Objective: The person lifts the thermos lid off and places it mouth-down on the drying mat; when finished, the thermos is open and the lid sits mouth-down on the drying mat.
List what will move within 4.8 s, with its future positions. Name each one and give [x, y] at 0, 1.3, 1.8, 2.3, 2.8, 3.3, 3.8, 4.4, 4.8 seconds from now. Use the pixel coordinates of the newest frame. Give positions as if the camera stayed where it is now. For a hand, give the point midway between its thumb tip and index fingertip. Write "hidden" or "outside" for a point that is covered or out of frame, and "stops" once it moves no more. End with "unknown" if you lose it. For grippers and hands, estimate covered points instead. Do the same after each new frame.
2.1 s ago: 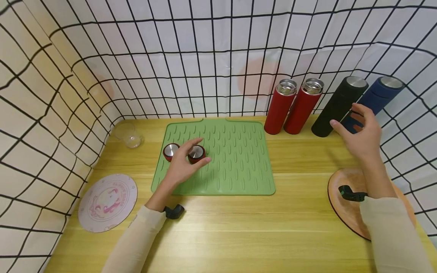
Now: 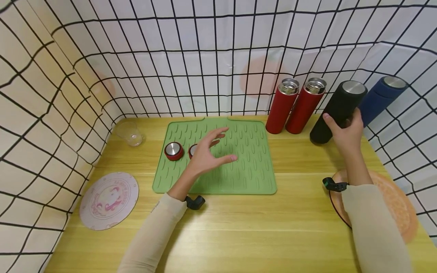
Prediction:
black thermos body: [334, 118] [261, 152] [255, 161] [256, 159] [253, 147] [257, 154] [259, 158] [257, 148] [259, 154]
black thermos lid: [352, 92] [238, 127] [225, 142] [226, 141] [225, 133] [229, 142] [229, 140] [226, 136] [228, 145]
left hand: [236, 141] [237, 134] [235, 140] [235, 138] [232, 129] [236, 139] [235, 139] [231, 132] [235, 142]
right hand: [337, 109] [256, 143] [245, 156] [247, 155] [245, 147] [250, 153] [251, 154] [249, 149] [251, 154]

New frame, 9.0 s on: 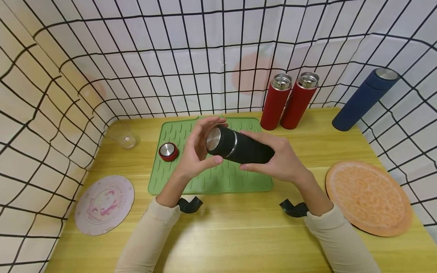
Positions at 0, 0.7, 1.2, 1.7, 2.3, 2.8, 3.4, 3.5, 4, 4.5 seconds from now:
black thermos body: [253, 149] [253, 150] [252, 148] [252, 144] [298, 117] [334, 105] [328, 102] [326, 102] [321, 101] [322, 102]
black thermos lid: [220, 140] [220, 137] [219, 134] [215, 130] [214, 129] [213, 137] [217, 148] [217, 148] stops
left hand: [224, 136] [225, 135] [223, 134] [220, 129] [219, 129] [219, 136] [222, 146] [222, 147] stops
right hand: [245, 151] [244, 149] [243, 147] [246, 143] [297, 113] [337, 98] [333, 93] [332, 92] [328, 91] [328, 94]

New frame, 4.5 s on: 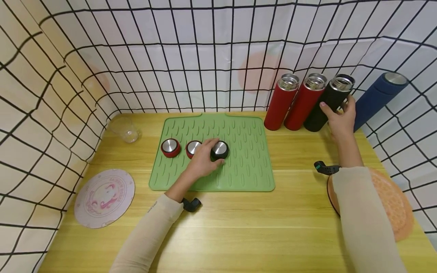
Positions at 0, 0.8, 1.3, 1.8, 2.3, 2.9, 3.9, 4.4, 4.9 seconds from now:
blue thermos body: [368, 106] [368, 106] [368, 106] [368, 106] [368, 106] [365, 109] [333, 125] [284, 137] [261, 147]
blue thermos lid: [392, 83] [392, 83] [392, 83] [392, 83] [392, 83] [389, 84] [332, 92] [270, 110] [238, 126]
left hand: [225, 149] [227, 149] [228, 149] [231, 147] [234, 147] [239, 147] [241, 141] [243, 135] [242, 131]
right hand: [335, 97] [342, 108] [361, 111] [376, 111] [377, 106] [371, 99] [329, 112] [282, 127] [257, 140]

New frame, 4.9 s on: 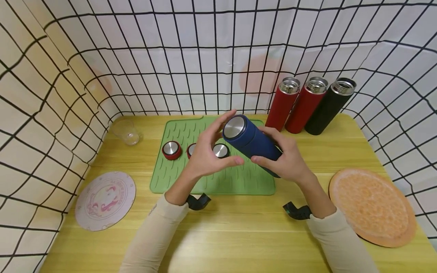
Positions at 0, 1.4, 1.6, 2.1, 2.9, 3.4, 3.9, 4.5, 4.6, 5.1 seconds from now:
blue thermos body: [260, 151] [260, 150] [258, 151] [256, 148] [255, 148] [259, 144] [262, 141] [261, 144] stops
blue thermos lid: [238, 130] [231, 139] [228, 138] [227, 133] [226, 138] [230, 133] [233, 131] [232, 134] stops
left hand: [242, 134] [240, 136] [237, 135] [233, 130] [234, 136] [235, 130] [234, 130] [231, 134] stops

